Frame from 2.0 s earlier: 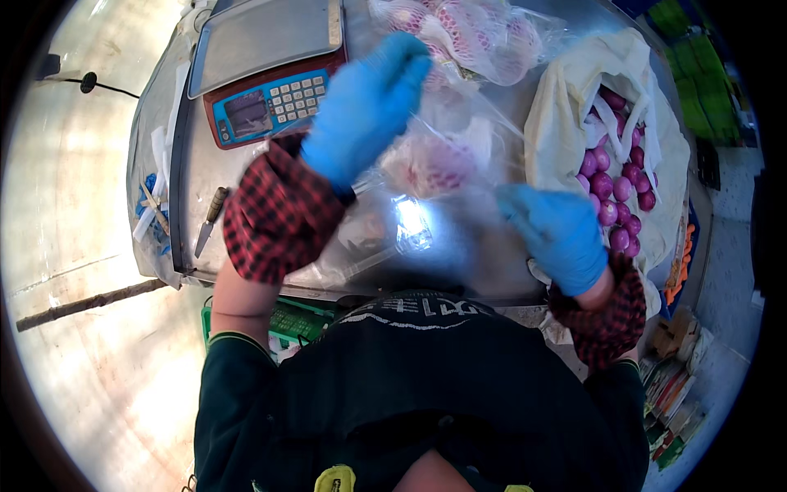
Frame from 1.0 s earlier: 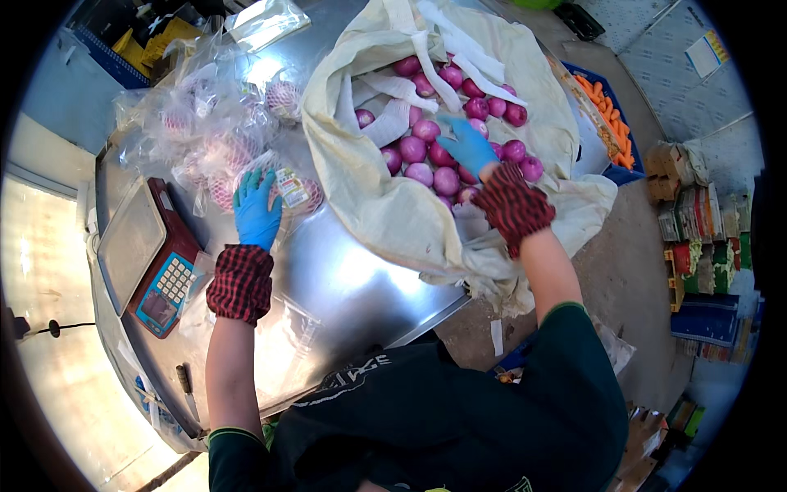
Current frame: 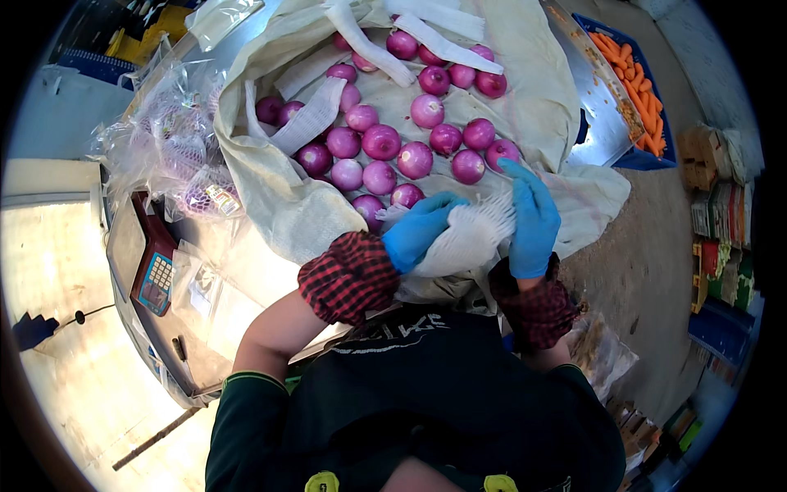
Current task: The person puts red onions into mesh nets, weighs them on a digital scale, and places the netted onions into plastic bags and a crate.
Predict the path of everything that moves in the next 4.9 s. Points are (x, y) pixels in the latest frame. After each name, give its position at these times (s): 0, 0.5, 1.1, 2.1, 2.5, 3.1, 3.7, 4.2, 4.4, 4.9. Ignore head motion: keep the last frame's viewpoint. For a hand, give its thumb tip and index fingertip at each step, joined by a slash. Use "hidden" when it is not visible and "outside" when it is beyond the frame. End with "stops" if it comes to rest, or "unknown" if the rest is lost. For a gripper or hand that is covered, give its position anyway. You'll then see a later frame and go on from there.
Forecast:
white foam net for onions: (467, 236) (430, 179) (388, 170) (427, 139) (244, 256) (127, 246) stops
white foam net for onions: (310, 118) (310, 118) (310, 118) (310, 118) (314, 123) (365, 211) (377, 233) (330, 248) (313, 253) (495, 140)
red onion: hidden hidden hidden hidden hidden hidden (368, 120) (545, 101) (580, 102) outside
red onion: (414, 160) (415, 156) hidden (406, 175) (269, 273) hidden hidden hidden hidden hidden
red onion: (427, 111) (427, 111) hidden (443, 120) (239, 238) hidden hidden hidden hidden hidden
left hand: (459, 197)/(474, 196) (401, 164)/(408, 154) (416, 148)/(423, 143) (389, 113)/(413, 107) (230, 250)/(236, 229) (149, 259)/(147, 248) (357, 201)/(359, 181) (330, 206)/(332, 203) (299, 203)/(298, 199) (492, 96)/(487, 86)
right hand: (510, 189)/(504, 168) (462, 158)/(462, 138) (422, 150)/(413, 126) (438, 100)/(422, 104) (325, 144)/(310, 111) (364, 215)/(374, 202) (365, 124)/(366, 100) (561, 93)/(539, 90) (592, 99)/(577, 90) (596, 5)/(599, 1)

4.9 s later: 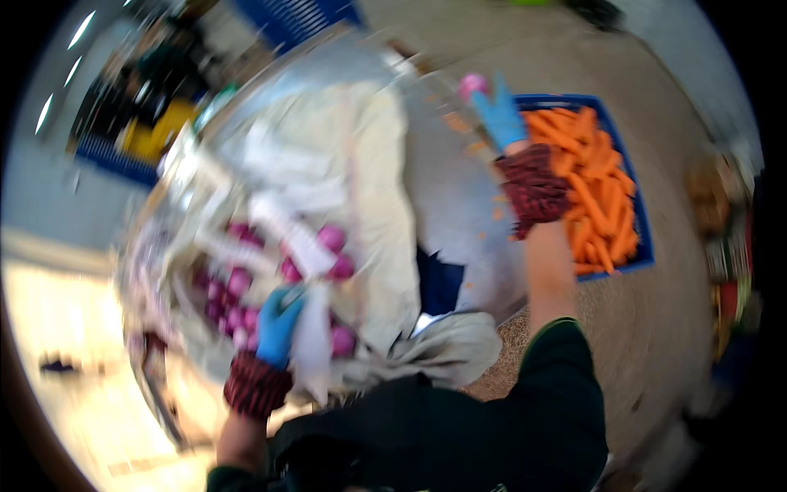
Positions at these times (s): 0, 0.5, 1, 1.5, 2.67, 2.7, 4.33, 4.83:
white foam net for onions: (312, 338) (344, 357) (346, 341) (266, 338) (241, 354) (241, 348) (138, 335) (199, 390)
red onion: hidden (253, 324) (253, 324) (249, 317) (239, 370) (240, 365) hidden hidden
left hand: (299, 305)/(297, 294) (333, 314)/(337, 316) (298, 352)/(313, 335) (251, 353)/(256, 343) (219, 354)/(235, 343) (218, 350)/(232, 338) (121, 341)/(129, 337) (94, 338)/(95, 338)
right hand: (474, 103)/(487, 88) (343, 306)/(344, 296) (326, 300)/(320, 300) (260, 320)/(254, 307) (233, 344)/(220, 327) (235, 334)/(221, 319) (134, 341)/(131, 324) (210, 399)/(187, 375)

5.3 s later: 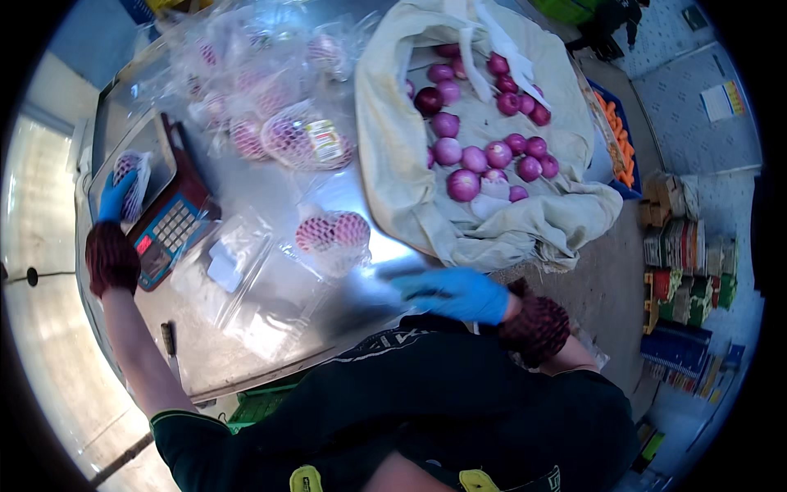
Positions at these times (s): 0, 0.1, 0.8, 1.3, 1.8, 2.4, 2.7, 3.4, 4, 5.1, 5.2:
white foam net for onions: (129, 182) (145, 182) (274, 203) stops
white foam net for onions: (489, 200) (489, 200) (499, 193) (496, 170) (489, 115) (486, 93) (482, 146) (507, 134) (509, 166) (356, 298) (347, 303)
red onion: hidden hidden (505, 65) (505, 65) (505, 65) (505, 59) (527, 105) hidden hidden hidden hidden
left hand: (134, 175)/(128, 164) (144, 184)/(143, 168) (518, 154)/(515, 143) (499, 145)/(502, 142) (488, 94)/(491, 95) (479, 87)/(468, 84) (501, 137)/(497, 124) (488, 110)/(503, 113) (506, 122)/(511, 135) (304, 318)/(315, 298) (304, 316)/(315, 297)
right hand: (418, 305)/(399, 282) (467, 239)/(453, 218) (540, 139)/(535, 131) (523, 119)/(518, 113) (509, 109)/(504, 111) (495, 71)/(499, 53) (515, 130)/(503, 110) (524, 103)/(522, 91) (525, 125)/(506, 127) (354, 275)/(333, 274) (341, 276)/(320, 278)

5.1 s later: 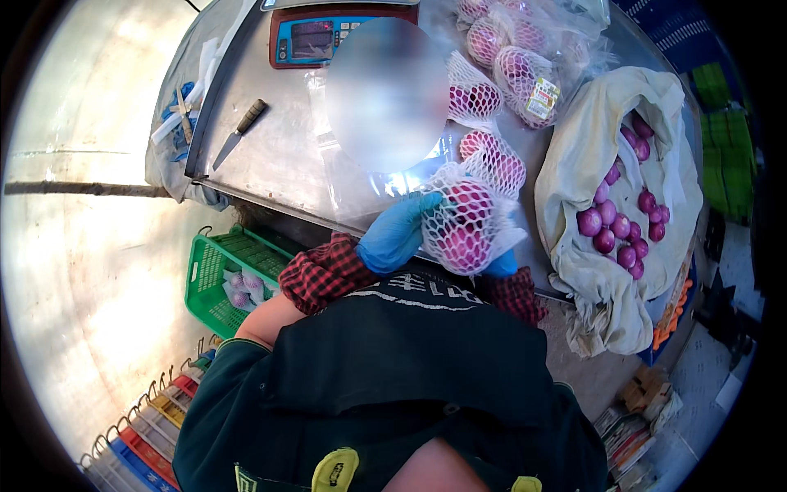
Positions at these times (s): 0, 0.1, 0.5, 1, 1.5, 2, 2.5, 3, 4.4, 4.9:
white foam net for onions: (494, 161) (494, 161) (494, 161) (494, 161) (494, 161) (494, 161) (494, 161) (494, 161) (385, 178) (418, 127)
white foam net for onions: (467, 224) (454, 222) (468, 206) (425, 229) (403, 178) (423, 148) (466, 122) (555, 89) hidden hidden
clear plastic bag: (381, 178) (381, 178) (390, 165) (389, 180) (350, 130) (382, 98) (482, 68) (561, 61) hidden hidden
clear plastic bag: hidden hidden hidden hidden hidden hidden (390, 153) (390, 153) (351, 137) (397, 61)
left hand: (438, 196)/(456, 191) (429, 197)/(446, 191) (393, 186)/(390, 178) (389, 164)/(390, 159) (396, 212)/(405, 202) (396, 110)/(402, 105) (493, 57)/(492, 44) outside (403, 207)/(411, 191) (401, 89)/(410, 84)
right hand: (488, 204)/(466, 190) (482, 195)/(456, 183) (457, 218)/(486, 188) (441, 196)/(424, 175) (403, 167)/(401, 155) (459, 133)/(433, 125) (513, 176)/(499, 152) (664, 61)/(659, 49) (400, 177)/(405, 159) (459, 130)/(432, 133)

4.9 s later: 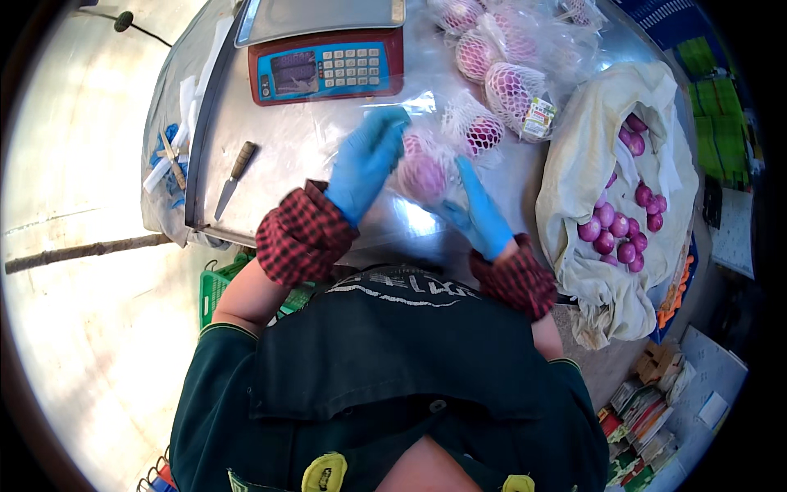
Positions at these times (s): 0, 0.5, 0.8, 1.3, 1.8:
white foam net for onions: (473, 128) (473, 128) (473, 128) (505, 154) (422, 216)
white foam net for onions: (422, 169) (501, 103) hidden hidden hidden
clear plastic bag: (416, 166) (505, 86) hidden hidden hidden
left hand: (402, 133)/(410, 125) outside outside (392, 205)/(393, 202) (413, 207)/(411, 197)
right hand: (463, 166)/(434, 166) (613, 51)/(612, 31) (567, 98)/(576, 73) (507, 151)/(507, 133) (412, 208)/(425, 176)

